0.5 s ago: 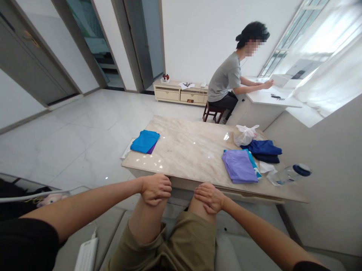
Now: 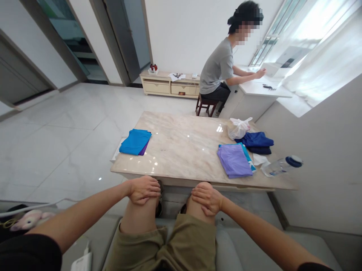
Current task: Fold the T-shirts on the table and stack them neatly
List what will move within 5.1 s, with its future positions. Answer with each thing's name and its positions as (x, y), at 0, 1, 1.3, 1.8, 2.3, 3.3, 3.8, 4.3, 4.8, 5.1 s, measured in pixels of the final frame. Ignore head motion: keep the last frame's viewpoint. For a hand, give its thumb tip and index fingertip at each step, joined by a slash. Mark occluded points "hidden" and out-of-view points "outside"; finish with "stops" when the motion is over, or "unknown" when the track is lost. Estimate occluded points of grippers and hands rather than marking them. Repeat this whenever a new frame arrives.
left hand: (148, 202)/(160, 202) (145, 196)/(155, 193) (143, 195)/(157, 191) (145, 195)/(156, 193) (146, 191)/(157, 190) (145, 191)/(156, 190) (144, 189)/(156, 189) (144, 188)/(156, 187) (143, 189)/(156, 186) (143, 187)/(155, 184)
right hand: (202, 210)/(191, 200) (198, 202)/(187, 195) (198, 202)/(186, 195) (201, 204)/(187, 196) (200, 201)/(187, 195) (199, 201)/(187, 195) (198, 202)/(188, 195) (199, 202)/(188, 195) (195, 202)/(185, 196) (192, 201)/(184, 197)

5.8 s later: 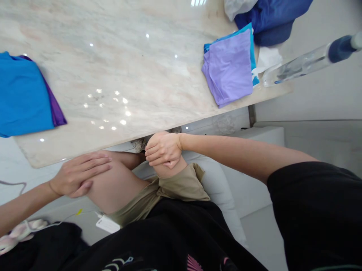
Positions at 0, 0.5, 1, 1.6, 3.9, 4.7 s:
left hand: (92, 179)/(110, 166) (90, 178)/(109, 166) (85, 183)/(102, 166) (99, 189)/(110, 168) unknown
right hand: (163, 164)/(152, 167) (164, 164)/(154, 166) (160, 165)/(150, 167) (163, 160)/(152, 161) (168, 172)/(174, 167) (177, 182)/(187, 178)

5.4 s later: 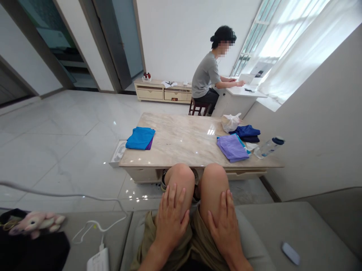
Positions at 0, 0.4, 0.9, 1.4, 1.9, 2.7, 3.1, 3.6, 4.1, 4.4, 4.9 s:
bright blue T-shirt with white logos: (140, 138) (140, 138) (140, 138) (140, 138) (141, 138) (143, 129) (182, 124) (190, 133) (184, 141) (186, 145) (188, 135)
left hand: (184, 208)/(184, 189) (183, 205)/(185, 185) (181, 206)/(187, 185) (177, 204)/(176, 181) (151, 145)/(142, 141) (146, 121)/(144, 123) (167, 104)/(165, 109) (178, 116)/(178, 119) (174, 131)/(172, 135) (175, 133)/(173, 137) (172, 135)/(171, 136)
right hand: (210, 210)/(223, 193) (204, 185)/(211, 168) (199, 159)/(195, 163) (177, 126)/(178, 132) (187, 131)/(186, 137) (185, 129)/(185, 134) (190, 129)/(197, 124) (206, 115)/(204, 120) (191, 128)/(194, 131) (194, 130)/(198, 131) (201, 136)/(200, 133)

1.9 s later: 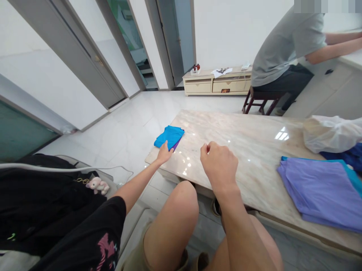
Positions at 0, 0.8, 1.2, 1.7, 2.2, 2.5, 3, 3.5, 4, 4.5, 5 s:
bright blue T-shirt with white logos: (169, 137) (173, 127) (214, 128) (221, 143) (213, 151) (215, 157) (222, 143) (221, 149) (222, 156) (225, 162) (228, 170)
left hand: (173, 147)/(167, 141) (171, 121)/(169, 123) (188, 101)/(187, 108) (203, 119)/(203, 122) (199, 137)/(197, 141) (201, 139)/(198, 143) (197, 141)/(195, 142) (206, 160)/(206, 150) unknown
right hand: (207, 145)/(207, 152) (207, 141)/(206, 147) (217, 140)/(233, 133) (252, 122)/(246, 130) (222, 137)/(227, 143) (230, 140)/(236, 143) (240, 152)/(240, 145) (236, 163)/(234, 155) (227, 165)/(230, 161) (237, 168)/(232, 156) (244, 174)/(249, 170)

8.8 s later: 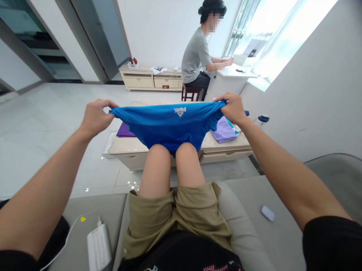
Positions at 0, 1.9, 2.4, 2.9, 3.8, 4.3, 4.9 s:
bright blue T-shirt with white logos: (171, 126) (168, 165) (165, 127) (165, 134) (169, 138) stops
right hand: (219, 101)/(214, 103) (239, 157)/(236, 156) (209, 108)/(212, 115) (188, 119)/(188, 114) (185, 136)/(185, 132) (179, 120)/(182, 115) (179, 139)/(182, 133)

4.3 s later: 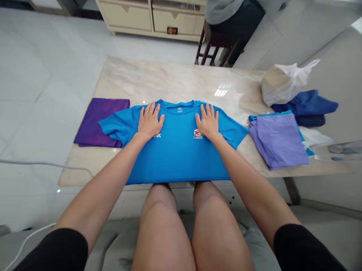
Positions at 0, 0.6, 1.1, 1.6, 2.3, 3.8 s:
bright blue T-shirt with white logos: (178, 143) (177, 150) (177, 149) (177, 148) (179, 147) (178, 152)
left hand: (163, 115)/(159, 104) (160, 157)/(160, 144) (160, 157)/(160, 143) (158, 158)/(161, 145) (157, 157)/(161, 145) (173, 127)/(173, 119)
right hand: (197, 114)/(202, 105) (195, 154)/(200, 141) (196, 153)/(199, 140) (196, 153)/(199, 140) (196, 151)/(199, 138) (184, 130)/(182, 120)

